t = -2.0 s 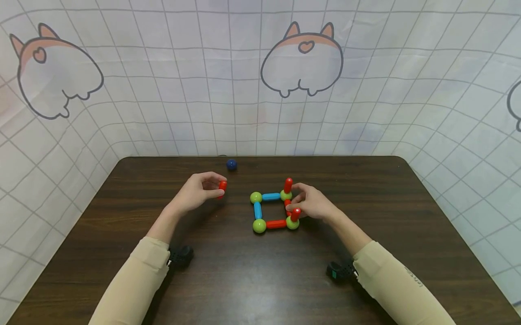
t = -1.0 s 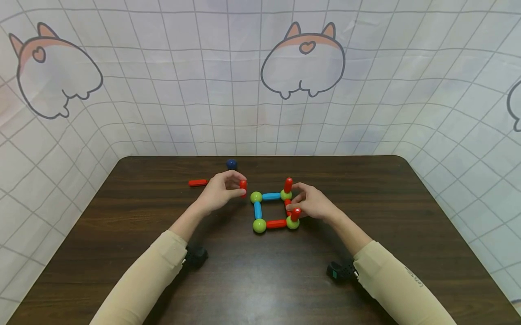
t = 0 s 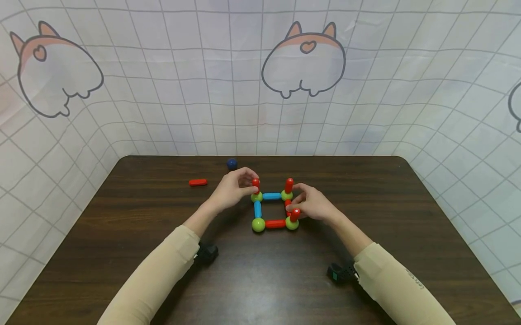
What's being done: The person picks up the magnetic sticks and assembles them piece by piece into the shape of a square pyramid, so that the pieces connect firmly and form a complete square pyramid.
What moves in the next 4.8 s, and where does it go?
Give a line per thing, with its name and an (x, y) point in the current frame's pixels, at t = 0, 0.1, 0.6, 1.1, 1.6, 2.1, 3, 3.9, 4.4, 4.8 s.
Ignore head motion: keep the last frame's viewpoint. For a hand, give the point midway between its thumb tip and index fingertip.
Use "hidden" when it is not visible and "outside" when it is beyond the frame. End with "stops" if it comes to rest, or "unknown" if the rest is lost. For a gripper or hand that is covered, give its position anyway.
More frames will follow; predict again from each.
red magnetic stick: (256, 185) (256, 185) (257, 186) (263, 182) (276, 182) (276, 182) (288, 187) stops
red magnetic stick: (198, 182) (198, 182) (198, 182) (198, 182) (198, 182) (198, 182) (198, 182) (201, 182) (202, 182) (208, 180)
red magnetic stick: (289, 186) (289, 186) (290, 189) (293, 195) (291, 208) (291, 209) (292, 217) stops
red magnetic stick: (295, 216) (294, 217) (291, 219) (277, 222) (257, 220) stops
left hand: (258, 184) (258, 184) (257, 183) (249, 184) (244, 182) (240, 182) (217, 177) (204, 181) (207, 181) (212, 180)
right hand: (287, 197) (287, 198) (285, 195) (288, 202) (290, 211) (280, 193) (286, 198) stops

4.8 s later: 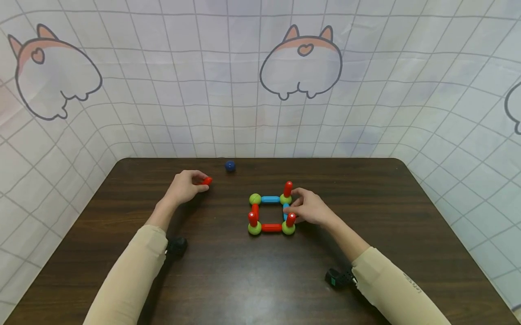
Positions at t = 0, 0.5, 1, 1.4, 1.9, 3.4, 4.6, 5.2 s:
red magnetic stick: (206, 182) (218, 183) (235, 187) (246, 185) (254, 186) stops
left hand: (210, 182) (221, 183) (237, 187) (248, 186) (256, 186) (250, 203) (257, 217) (261, 213)
right hand: (285, 201) (285, 201) (286, 200) (285, 200) (286, 200) (293, 208) (283, 217) (281, 213)

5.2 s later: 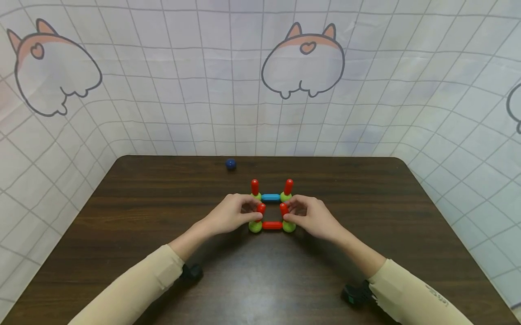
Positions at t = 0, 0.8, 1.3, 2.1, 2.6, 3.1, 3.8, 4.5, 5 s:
red magnetic stick: (288, 187) (288, 187) (288, 187) (288, 187) (288, 187) (288, 186) (285, 188) (283, 195) (281, 198)
red magnetic stick: (255, 187) (255, 187) (255, 187) (255, 187) (255, 187) (255, 185) (256, 187) (260, 193) (260, 197)
left hand: (262, 211) (263, 206) (265, 206) (261, 201) (252, 187) (257, 186) (259, 189) (261, 194) (262, 198)
right hand: (282, 211) (280, 207) (279, 207) (282, 204) (292, 186) (287, 187) (284, 189) (281, 194) (279, 199)

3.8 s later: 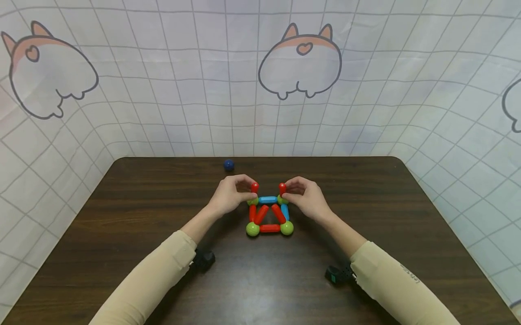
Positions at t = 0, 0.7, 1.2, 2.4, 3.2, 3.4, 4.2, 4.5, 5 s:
red magnetic stick: (282, 190) (281, 196) (279, 200) (276, 204) stops
red magnetic stick: (254, 189) (257, 194) (258, 199) (260, 203) stops
left hand: (256, 190) (259, 196) (259, 200) (261, 204) (255, 198) (250, 191) (226, 170) (226, 169) (230, 166)
right hand: (282, 191) (279, 196) (277, 200) (275, 204) (286, 197) (287, 198) (283, 206) stops

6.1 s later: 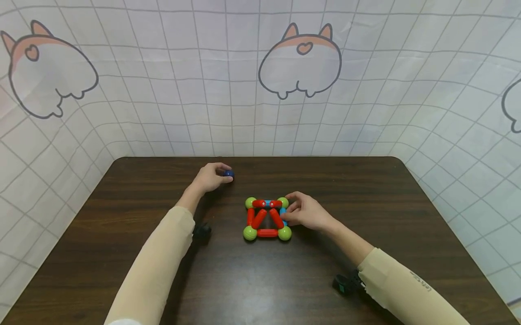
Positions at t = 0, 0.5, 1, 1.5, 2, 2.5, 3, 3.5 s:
dark blue ball: (229, 174) (229, 177) (236, 180) (246, 192) (259, 203) (270, 205) (275, 209) (278, 213)
left hand: (232, 173) (233, 176) (240, 180) (248, 191) (260, 202) (270, 205) (275, 209) (278, 211)

